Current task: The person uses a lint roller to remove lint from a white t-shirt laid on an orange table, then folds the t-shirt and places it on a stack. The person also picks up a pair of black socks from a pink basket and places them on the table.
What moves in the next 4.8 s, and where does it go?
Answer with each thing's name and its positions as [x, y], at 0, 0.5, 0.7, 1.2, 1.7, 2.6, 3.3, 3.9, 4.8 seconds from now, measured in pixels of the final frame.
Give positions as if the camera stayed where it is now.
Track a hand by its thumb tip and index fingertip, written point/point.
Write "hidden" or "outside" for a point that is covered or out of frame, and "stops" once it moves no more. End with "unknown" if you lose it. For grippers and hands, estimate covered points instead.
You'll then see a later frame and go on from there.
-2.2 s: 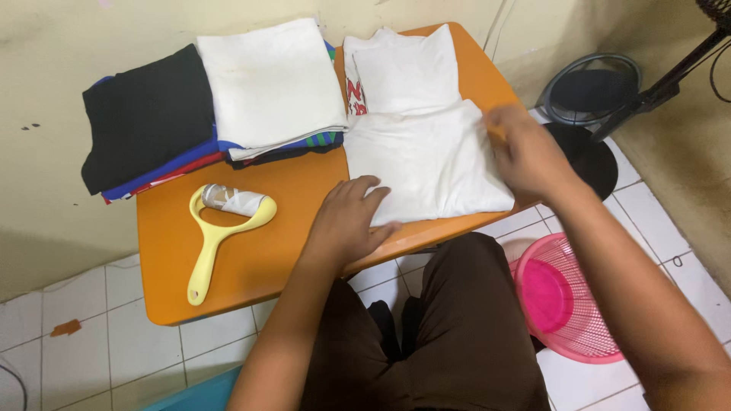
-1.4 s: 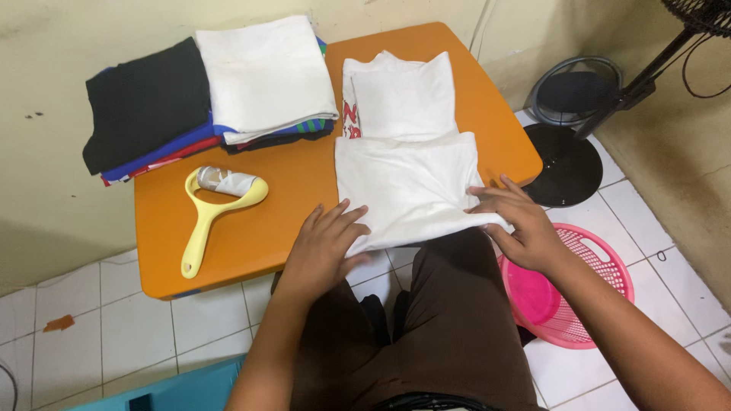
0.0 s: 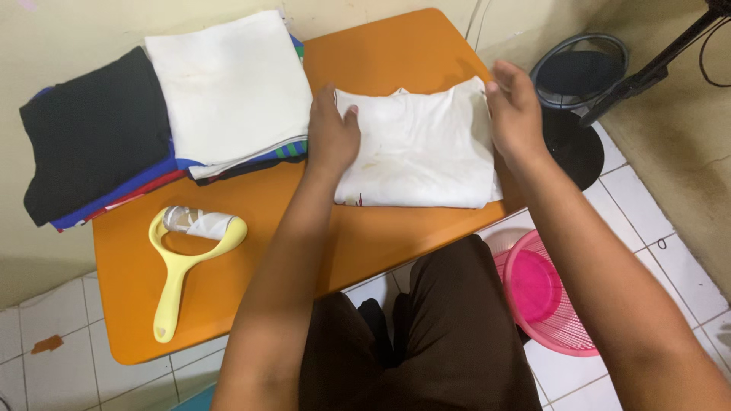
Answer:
white t-shirt: [415, 148] [410, 154] [415, 157] [419, 172] [421, 164] [417, 159] [415, 186] [395, 207] [201, 64]
left hand: [353, 107]/[332, 82] [413, 163]/[396, 126] [391, 162]/[372, 125] [369, 180]/[340, 163] [354, 177]/[338, 164] [398, 145]/[382, 113] [383, 184]/[347, 178] [346, 190]/[331, 155] outside
right hand: [488, 85]/[495, 65] [444, 157]/[483, 118] [462, 152]/[487, 115] [467, 179]/[496, 193] [484, 168]/[493, 168] [437, 151]/[464, 118] [446, 171]/[490, 153] [456, 152]/[447, 147] [245, 110]/[248, 87]

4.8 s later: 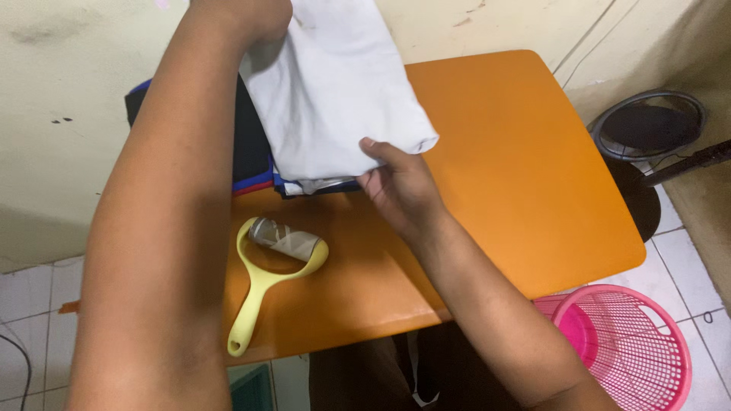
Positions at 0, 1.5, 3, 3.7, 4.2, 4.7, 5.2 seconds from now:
white t-shirt: [337, 91] [332, 97] [370, 76] stops
pair of black socks: hidden hidden [534, 403] [534, 403] [558, 405] [528, 401] [525, 393]
left hand: [274, 2]/[275, 5] [345, 103]/[317, 62] [532, 126]/[536, 100] outside outside outside/[554, 399] outside
right hand: [367, 141]/[365, 113] [350, 126]/[333, 69] [663, 212]/[664, 197] outside outside [541, 409]/[546, 410] [542, 388]/[536, 395]

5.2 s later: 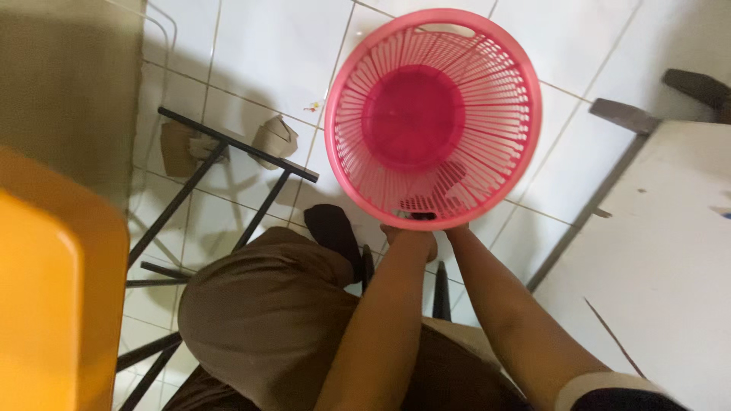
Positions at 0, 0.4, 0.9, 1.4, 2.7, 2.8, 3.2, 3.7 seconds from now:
pair of black socks: [432, 200] [453, 264] [117, 120] outside outside outside outside hidden
left hand: [437, 245]/[432, 232] [436, 295]/[437, 272] outside outside outside outside outside outside
right hand: [428, 194]/[432, 201] [437, 263]/[440, 274] outside/[15, 180] outside outside outside outside outside

